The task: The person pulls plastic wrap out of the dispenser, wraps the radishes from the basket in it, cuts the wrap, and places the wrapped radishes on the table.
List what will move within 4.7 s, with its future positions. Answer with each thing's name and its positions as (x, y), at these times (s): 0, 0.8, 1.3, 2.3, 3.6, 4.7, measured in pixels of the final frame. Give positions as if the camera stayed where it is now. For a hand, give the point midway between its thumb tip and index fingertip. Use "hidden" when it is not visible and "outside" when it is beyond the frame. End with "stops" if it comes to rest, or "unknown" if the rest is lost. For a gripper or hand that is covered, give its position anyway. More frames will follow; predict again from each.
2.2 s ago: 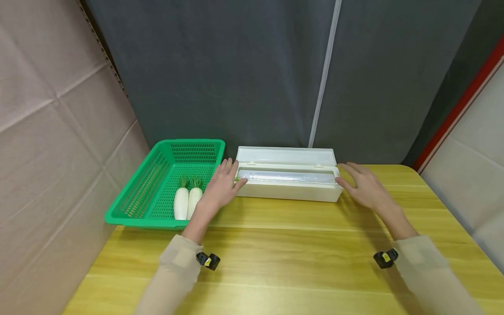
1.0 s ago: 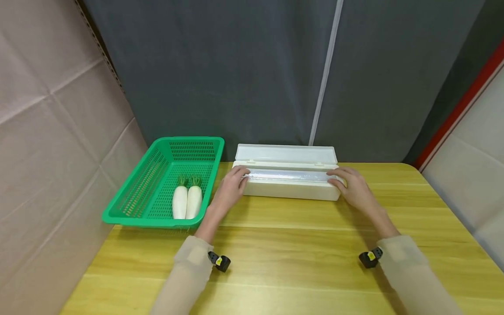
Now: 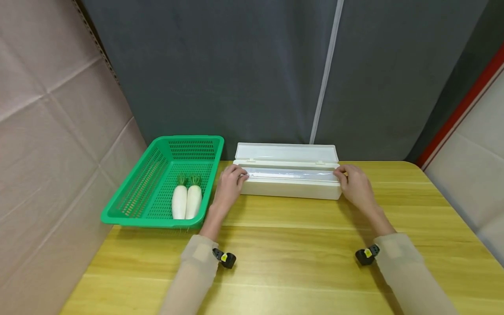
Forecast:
clear plastic wrap: (289, 175) (290, 176) (291, 176) (290, 172) (291, 167) (291, 153)
left hand: (246, 175) (249, 178) (246, 174) (246, 164) (244, 151) (241, 130)
right hand: (338, 174) (339, 172) (340, 172) (339, 166) (345, 151) (355, 128)

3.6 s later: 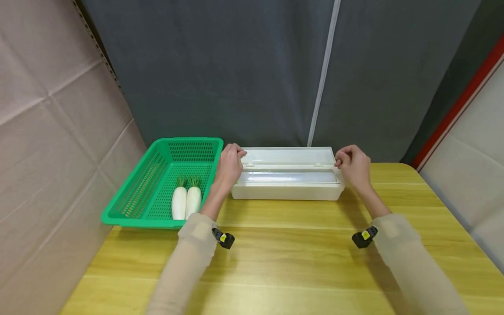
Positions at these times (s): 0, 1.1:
clear plastic wrap: (289, 168) (289, 155)
left hand: (243, 152) (240, 132)
right hand: (342, 153) (351, 130)

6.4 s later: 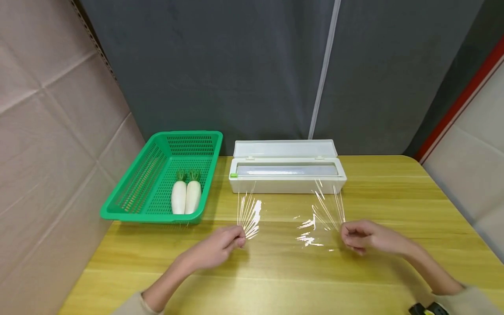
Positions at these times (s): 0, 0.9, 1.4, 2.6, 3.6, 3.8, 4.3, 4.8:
left hand: (244, 247) (247, 250) (246, 247) (238, 242) (225, 201) (215, 194) (192, 182) (176, 173)
right hand: (349, 246) (343, 250) (333, 246) stops

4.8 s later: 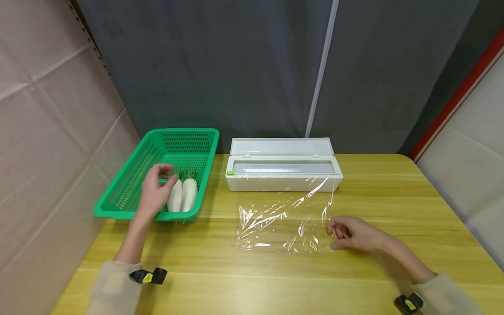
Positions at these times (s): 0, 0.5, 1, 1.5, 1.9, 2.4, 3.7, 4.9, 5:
white radish with green top: (175, 194) (175, 194) (175, 194) (175, 193) (177, 193) (177, 192) (176, 169) (200, 160) (201, 160)
left hand: (172, 171) (168, 171) (168, 175) (168, 184) (175, 193) (175, 200) (176, 169) (201, 159) (203, 160)

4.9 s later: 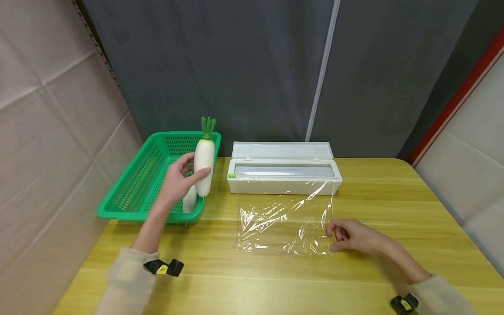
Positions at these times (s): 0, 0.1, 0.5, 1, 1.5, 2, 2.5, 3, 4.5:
white radish with green top: (204, 163) (205, 164) (221, 169) (248, 176) (272, 186) (286, 200) (291, 208) (291, 212) (290, 219)
left hand: (204, 162) (205, 162) (222, 168) (248, 180) (270, 193) (283, 204) (288, 211) (288, 214) (286, 220)

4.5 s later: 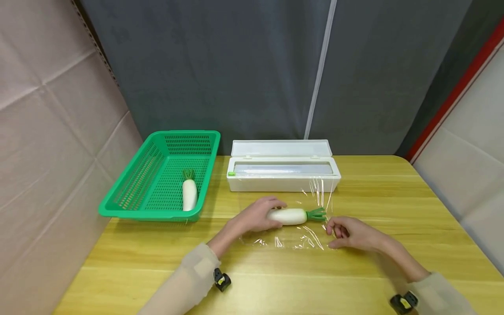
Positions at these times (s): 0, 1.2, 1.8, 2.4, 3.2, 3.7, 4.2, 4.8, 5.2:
clear plastic wrap: (285, 219) (285, 219) (285, 219) (285, 219) (285, 218) (285, 215) (285, 208) (285, 205) (286, 203)
left hand: (285, 218) (275, 214) (258, 216) (246, 231) (243, 244) (240, 230) (240, 221) (241, 207) (242, 199)
right hand: (331, 242) (331, 243) (332, 244) (335, 250) (336, 249) (338, 238) (340, 217) (339, 205) (337, 199)

